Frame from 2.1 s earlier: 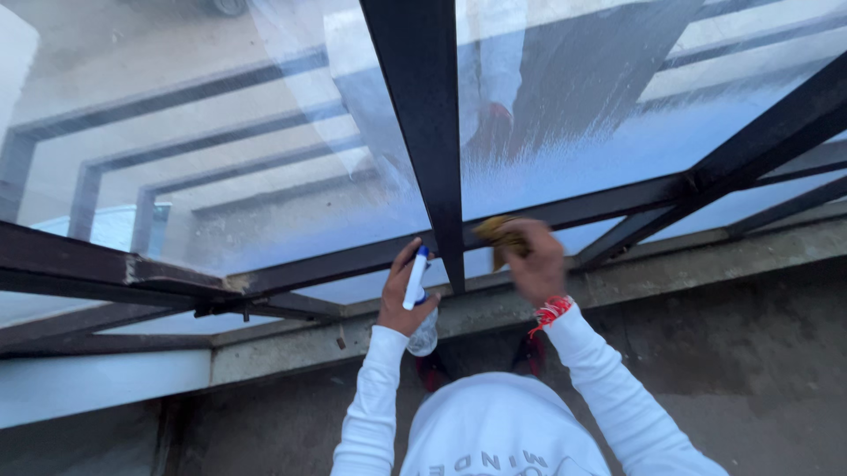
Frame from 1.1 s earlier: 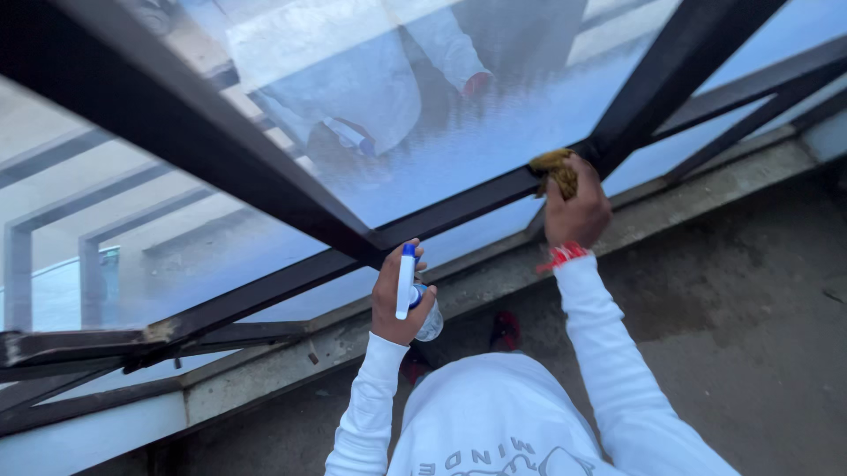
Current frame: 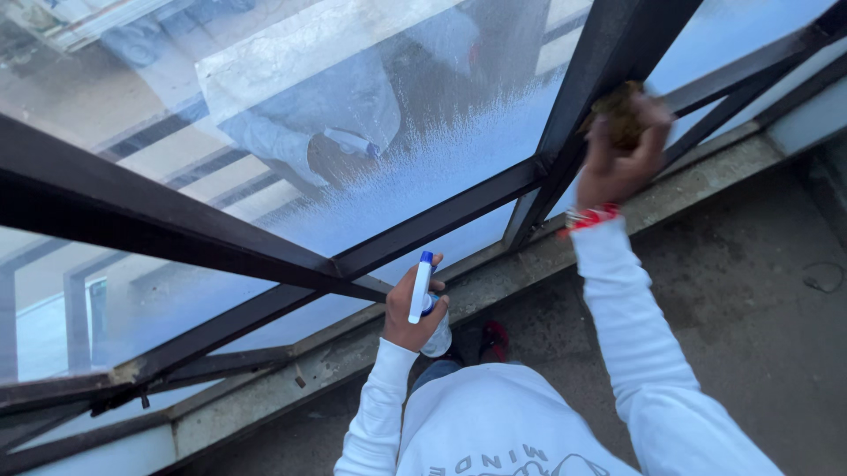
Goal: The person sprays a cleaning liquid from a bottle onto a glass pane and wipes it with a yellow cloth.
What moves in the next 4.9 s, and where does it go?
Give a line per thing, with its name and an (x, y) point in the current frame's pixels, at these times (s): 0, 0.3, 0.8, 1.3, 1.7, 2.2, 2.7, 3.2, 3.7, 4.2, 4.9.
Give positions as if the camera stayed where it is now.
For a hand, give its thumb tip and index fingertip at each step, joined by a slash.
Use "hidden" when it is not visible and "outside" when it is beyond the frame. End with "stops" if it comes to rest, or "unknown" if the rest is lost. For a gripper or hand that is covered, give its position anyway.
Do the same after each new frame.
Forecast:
clear spray bottle with white and blue trigger: (427, 307) (403, 287) (379, 284) (373, 285) (378, 284) (381, 284) (397, 284) (465, 277) (509, 261) stops
yellow cloth: (617, 114) (526, 184) (522, 148) (547, 67) (526, 112) (505, 163) (521, 165) (643, 134) (598, 162) (533, 218) (567, 196)
left hand: (445, 299)/(438, 255) (420, 283)/(414, 239) (388, 268)/(383, 230) (387, 272)/(379, 232) (391, 269)/(385, 233) (395, 274)/(388, 232) (412, 275)/(400, 233) (477, 265)/(446, 224) (525, 253)/(504, 201) (525, 256)/(515, 220) (526, 261)/(517, 224)
right hand: (607, 116)/(628, 107) (530, 190)/(536, 177) (509, 167)/(514, 155) (541, 96)/(542, 80) (516, 135)/(513, 122) (501, 172)/(495, 164) (530, 168)/(520, 158) (621, 156)/(617, 135) (585, 181)/(581, 157) (546, 226)/(541, 211) (556, 197)/(566, 186)

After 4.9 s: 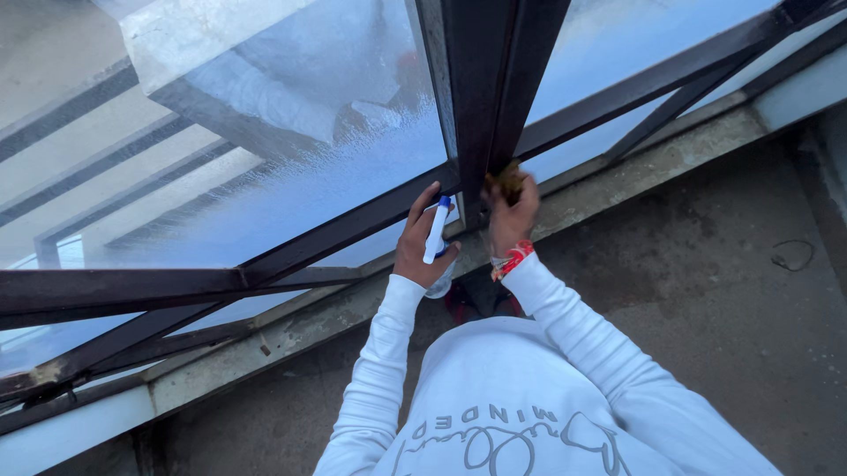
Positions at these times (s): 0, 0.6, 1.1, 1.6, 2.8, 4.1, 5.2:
clear spray bottle with white and blue trigger: (438, 246) (443, 245) (441, 247) (444, 242) (442, 238) (490, 237) (511, 200)
yellow cloth: (504, 182) (514, 172) (480, 201) (478, 190) (479, 174) (575, 103) (717, 83)
left hand: (457, 248)/(449, 210) (460, 252)/(453, 209) (461, 251)/(449, 211) (459, 255)/(453, 210) (461, 247)/(452, 202) (507, 232)/(496, 186) (523, 191)/(506, 156)
right hand: (493, 183)/(503, 172) (502, 172)/(514, 158) (471, 203)/(478, 191) (475, 196)/(486, 181) (479, 169)/(494, 152) (577, 120)/(597, 89) (702, 86)/(725, 86)

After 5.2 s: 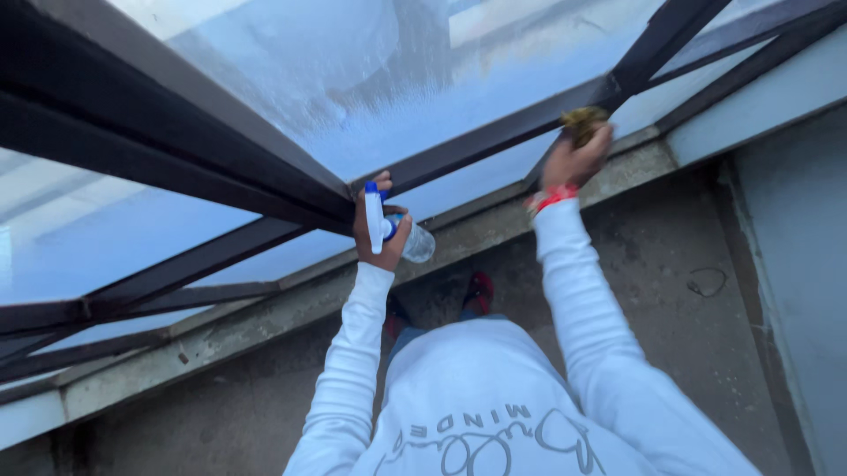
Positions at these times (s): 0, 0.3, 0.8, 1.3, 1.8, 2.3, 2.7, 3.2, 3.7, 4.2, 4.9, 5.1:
clear spray bottle with white and blue trigger: (393, 227) (392, 230) (393, 227) (400, 227) (397, 233) (398, 232) (400, 231) (400, 228) (399, 228) (380, 250) (371, 256) (374, 257)
yellow cloth: (581, 124) (538, 137) (490, 155) (482, 165) (548, 130) (536, 139) (576, 108) (565, 120) (538, 129) (509, 148) (475, 146) (409, 190)
left hand: (407, 219)/(386, 185) (407, 217)/(388, 185) (408, 216)/(387, 173) (417, 223)/(409, 187) (414, 227)/(410, 191) (414, 231)/(413, 195) (415, 231)/(412, 194) (417, 233)/(412, 194) (415, 235)/(414, 196) (393, 248)/(385, 212) (386, 252)/(367, 216) (390, 254)/(375, 215)
right hand: (569, 127)/(587, 128) (532, 136)/(547, 133) (490, 154)/(499, 154) (479, 168)/(487, 152) (538, 129)/(555, 118) (531, 139)/(547, 127) (566, 112)/(580, 106) (558, 117)/(566, 113) (527, 131)/(540, 125) (499, 148)/(513, 145) (471, 154)/(486, 152) (416, 197)/(422, 190)

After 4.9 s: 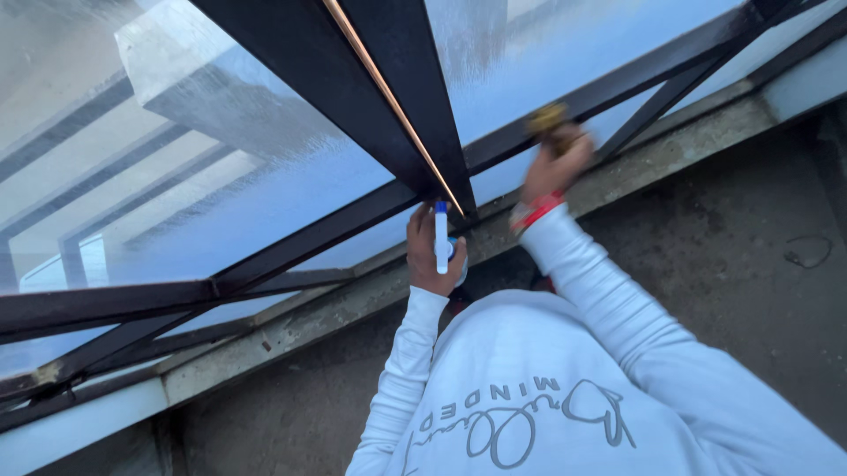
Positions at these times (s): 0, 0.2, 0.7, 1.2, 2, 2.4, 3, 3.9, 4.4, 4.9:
clear spray bottle with white and blue trigger: (446, 246) (450, 246) (435, 250) (418, 263) (425, 264) (410, 279) (365, 275) (353, 277) (304, 278) (299, 282)
yellow cloth: (551, 126) (479, 177) (481, 188) (483, 190) (482, 184) (470, 177) (468, 177) (412, 187) (443, 170) (415, 211)
left hand: (461, 241)/(441, 205) (464, 243)/(450, 204) (448, 244)/(430, 206) (434, 255)/(414, 221) (441, 257)/(424, 222) (424, 272)/(408, 236) (381, 263)/(352, 230) (368, 261)/(346, 230) (324, 271)/(315, 236) (320, 273)/(310, 240)
right hand: (546, 135)/(563, 132) (485, 184)/(493, 176) (477, 196)/(481, 178) (481, 190)/(472, 187) (473, 186)/(476, 182) (457, 184)/(476, 170) (453, 187)/(476, 189) (425, 201)/(429, 178) (436, 181)/(463, 180) (420, 219)/(426, 199)

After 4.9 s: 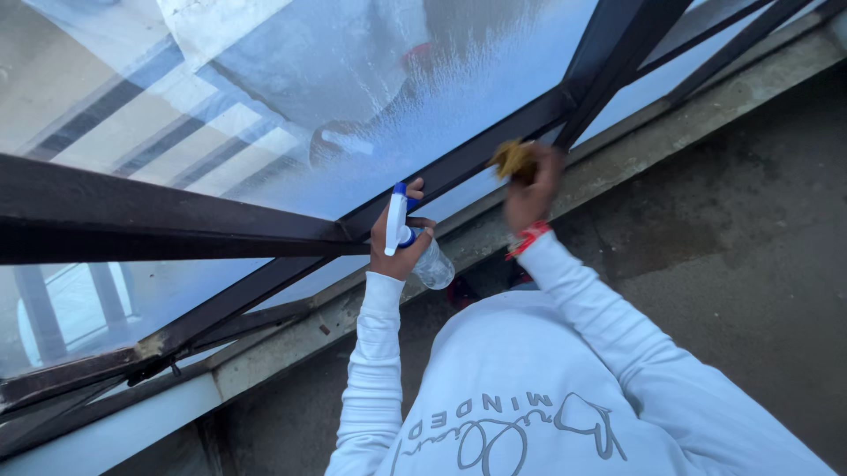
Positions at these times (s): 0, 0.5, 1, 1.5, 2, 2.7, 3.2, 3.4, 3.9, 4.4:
yellow cloth: (513, 160) (496, 165) (463, 195) (514, 150) (524, 119) (498, 141) (516, 123) (449, 176) (484, 148) (510, 138)
left hand: (429, 228)/(421, 194) (435, 225)/(424, 189) (437, 231)/(420, 187) (426, 241)/(417, 199) (423, 239)/(416, 200) (423, 242)/(413, 200) stops
right hand: (517, 168)/(527, 145) (504, 169)/(509, 151) (458, 214)/(471, 202) (471, 174)/(483, 163) (514, 133)/(528, 110) (497, 145)/(500, 134) (521, 132)/(526, 121) (449, 179)/(459, 167) (487, 144)/(489, 134) (509, 136)/(516, 130)

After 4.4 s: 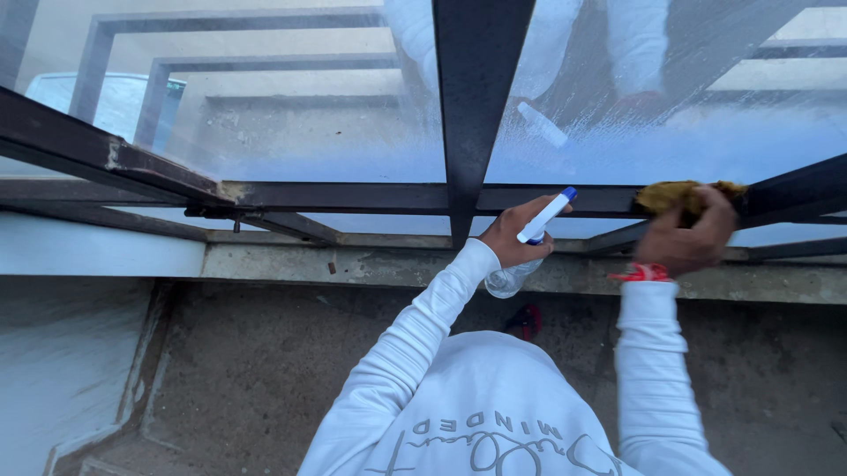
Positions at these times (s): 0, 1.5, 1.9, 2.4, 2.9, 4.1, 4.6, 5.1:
clear spray bottle with white and blue trigger: (532, 237) (510, 239) (510, 239) (520, 240) (521, 238) (521, 235) (517, 239) (438, 254)
yellow cloth: (682, 197) (668, 188) (588, 202) (607, 201) (624, 197) (591, 192) (596, 198) (578, 203)
left hand: (547, 241)/(568, 203) (528, 246)/(548, 191) (530, 246)/(551, 203) (537, 243)/(560, 197) (538, 243)/(564, 192) (539, 245)/(555, 199) (539, 245)/(555, 205) (453, 257)/(450, 202)
right hand: (681, 195)/(695, 193) (674, 191)/(686, 189) (594, 209)/(602, 204) (604, 209)/(618, 201) (616, 204)/(631, 196) (569, 214)/(587, 197) (586, 200)/(592, 198) (563, 204)/(573, 198)

